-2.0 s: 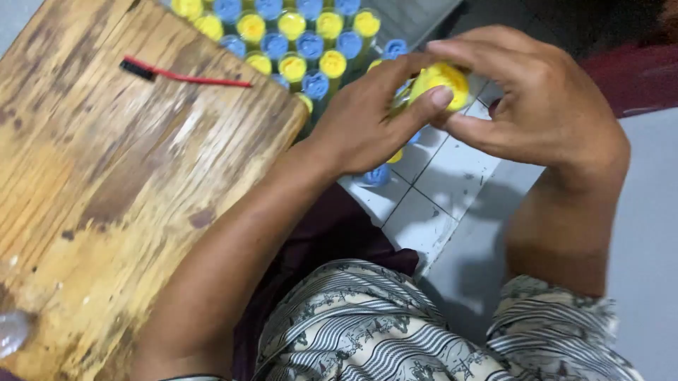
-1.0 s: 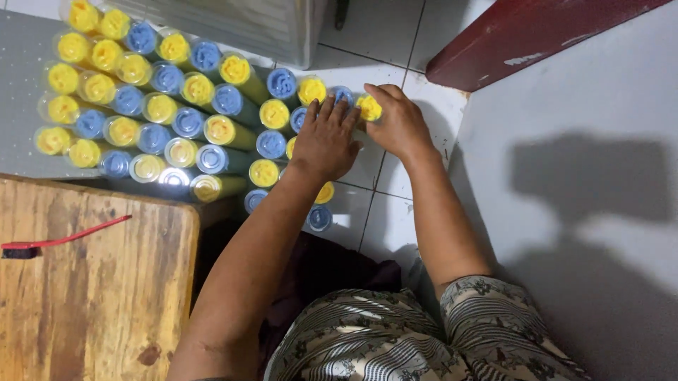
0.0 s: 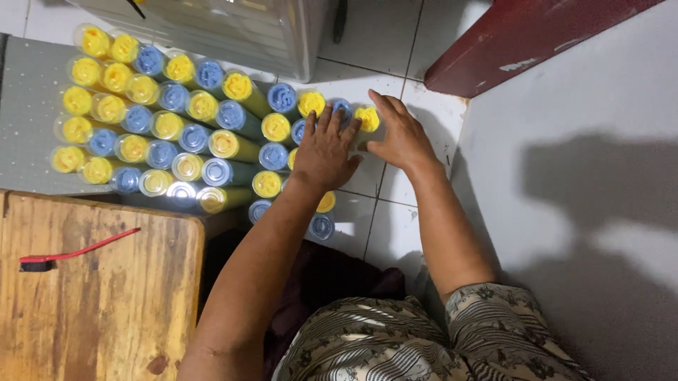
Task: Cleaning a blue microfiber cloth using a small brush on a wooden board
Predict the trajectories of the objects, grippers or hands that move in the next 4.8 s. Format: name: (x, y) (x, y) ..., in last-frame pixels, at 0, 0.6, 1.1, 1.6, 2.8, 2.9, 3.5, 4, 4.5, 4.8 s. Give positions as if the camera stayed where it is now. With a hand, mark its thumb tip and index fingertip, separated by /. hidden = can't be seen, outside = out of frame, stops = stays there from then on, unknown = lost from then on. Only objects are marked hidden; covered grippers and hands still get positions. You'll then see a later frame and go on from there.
blue microfiber cloth: hidden hidden outside outside outside outside outside outside (68, 338) (45, 372)
left hand: (360, 157)/(358, 122) (299, 252)/(275, 218) outside outside outside outside outside outside outside outside
right hand: (370, 148)/(372, 91) (268, 208)/(243, 181) outside outside outside outside unknown

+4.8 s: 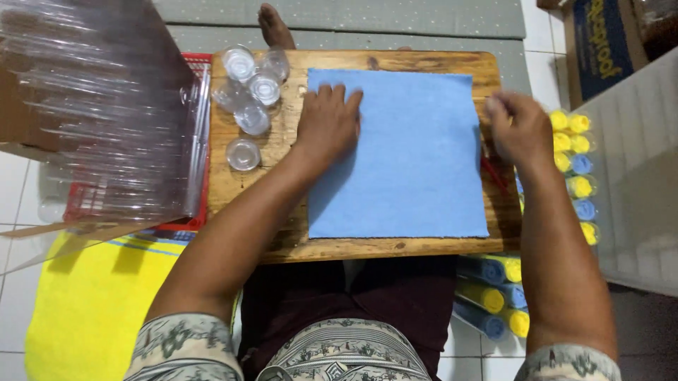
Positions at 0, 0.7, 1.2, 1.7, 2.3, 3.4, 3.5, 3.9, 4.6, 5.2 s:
small red brush with black bristles: (494, 173) (534, 182) (342, 243) (348, 250) (383, 256) (478, 244) (498, 242) (333, 221) (363, 206) (482, 224)
left hand: (355, 116)/(357, 94) (342, 228)/(339, 199) (323, 235)/(314, 210) (321, 237)/(314, 209) (319, 233)/(313, 212) (321, 234)/(316, 221) (320, 234)/(316, 220) (324, 223)/(319, 206) (322, 224)/(321, 193) (321, 223)/(320, 193)
right hand: (491, 107)/(489, 102) (532, 205)/(535, 193) (361, 256)/(354, 233) (372, 259)/(362, 240) (399, 267)/(383, 240) (485, 261)/(476, 233) (501, 259)/(498, 230) (353, 245)/(339, 219) (377, 231)/(364, 202) (488, 244)/(482, 214)

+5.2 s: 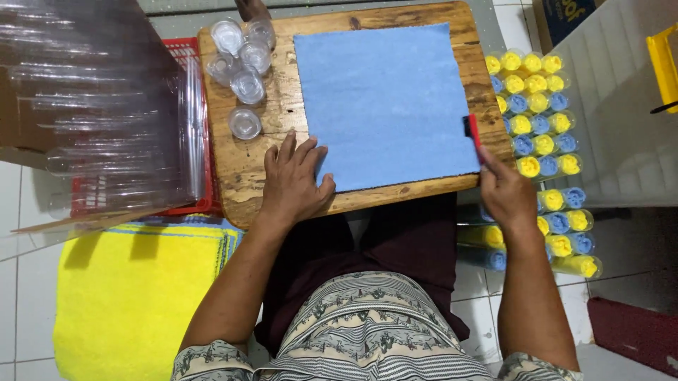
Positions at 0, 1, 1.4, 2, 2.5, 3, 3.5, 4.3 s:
small red brush with black bristles: (479, 148) (487, 133) (341, 133) (480, 115) (364, 125) (453, 101) (390, 114) (358, 115)
left hand: (329, 179)/(323, 151) (331, 166)/(325, 144) (333, 166)/(324, 136) (331, 156)/(322, 136) (334, 149)/(321, 131) (336, 141)/(322, 124) (337, 141)/(320, 125) (340, 142)/(321, 114)
right hand: (486, 173)/(477, 147) (493, 157)/(486, 133) (361, 157)/(344, 135) (480, 143)/(473, 117) (380, 147)/(364, 130) (452, 129)/(445, 101) (405, 138)/(390, 121) (374, 133)/(358, 116)

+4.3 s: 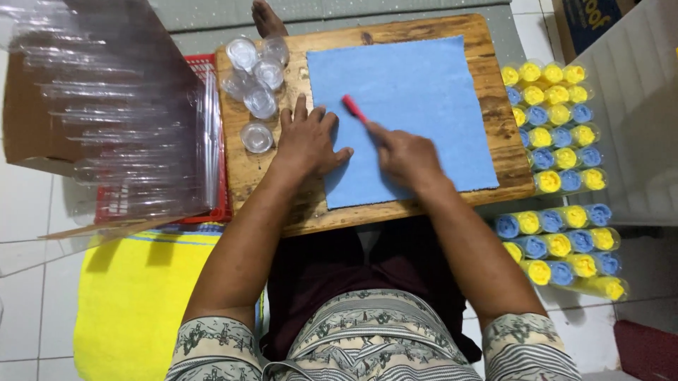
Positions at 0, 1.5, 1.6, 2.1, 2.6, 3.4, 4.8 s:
small red brush with black bristles: (369, 125) (387, 95) (352, 107) (490, 99) (353, 96) (346, 89) (477, 58)
left hand: (350, 151)/(332, 123) (356, 154)/(334, 104) (354, 153)/(335, 98) (358, 149)/(337, 95) (347, 133)/(333, 89) (346, 136)/(329, 79) (339, 119)/(325, 76)
right hand: (384, 143)/(369, 125) (398, 122)/(388, 97) (368, 128)/(353, 100) (497, 112)/(484, 94) (369, 118)/(354, 97) (362, 110)/(344, 87) (477, 79)/(469, 57)

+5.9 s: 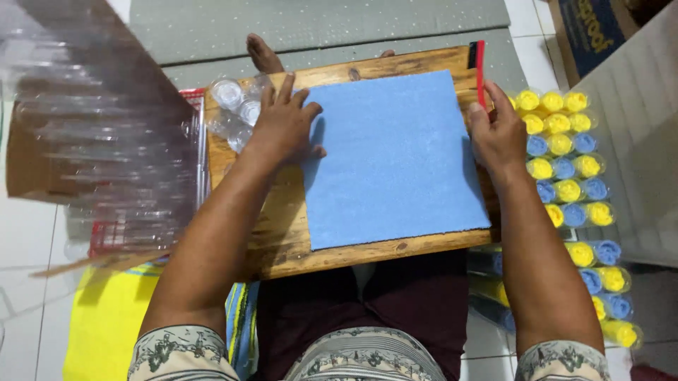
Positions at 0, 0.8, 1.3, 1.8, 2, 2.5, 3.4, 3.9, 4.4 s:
small red brush with black bristles: (481, 85) (435, 146) (359, 220) (350, 228) (346, 194) (330, 76) (360, 183) (344, 81) (377, 196)
left hand: (324, 151)/(317, 112) (349, 275)/(332, 247) (342, 271)/(332, 246) (339, 272)/(331, 248) (339, 271)/(329, 248) (342, 270)/(332, 244) (360, 272)/(347, 239) (365, 278)/(348, 246) (374, 274)/(358, 238)
right hand: (475, 110)/(481, 82) (442, 162)/(436, 142) (371, 224)/(363, 214) (368, 227)/(349, 226) (362, 190)/(348, 193) (338, 75)/(331, 70) (380, 182)/(364, 181) (355, 85)/(348, 79) (396, 199)/(377, 192)

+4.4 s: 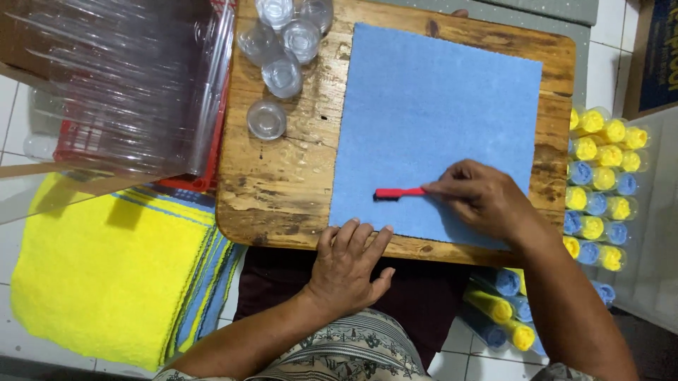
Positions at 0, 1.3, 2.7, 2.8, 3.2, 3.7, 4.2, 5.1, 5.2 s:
small red brush with black bristles: (422, 192) (453, 107) (491, 41) (497, 53) (477, 210) (505, 45) (491, 220) (505, 165) (507, 210)
left hand: (391, 272)/(387, 231) (405, 271)/(405, 231) (423, 275)/(427, 237) (428, 280)/(433, 242) (444, 279)/(446, 232) (441, 277)/(446, 234) (462, 283)/(463, 233) (476, 286)/(481, 234) (480, 285)/(485, 231)
right hand: (442, 201)/(424, 187) (466, 115)/(458, 110) (503, 52)/(495, 33) (512, 69)/(501, 53) (497, 213)/(475, 205) (515, 53)/(512, 39) (511, 219)/(487, 214) (534, 170)/(510, 162) (529, 211)/(507, 202)

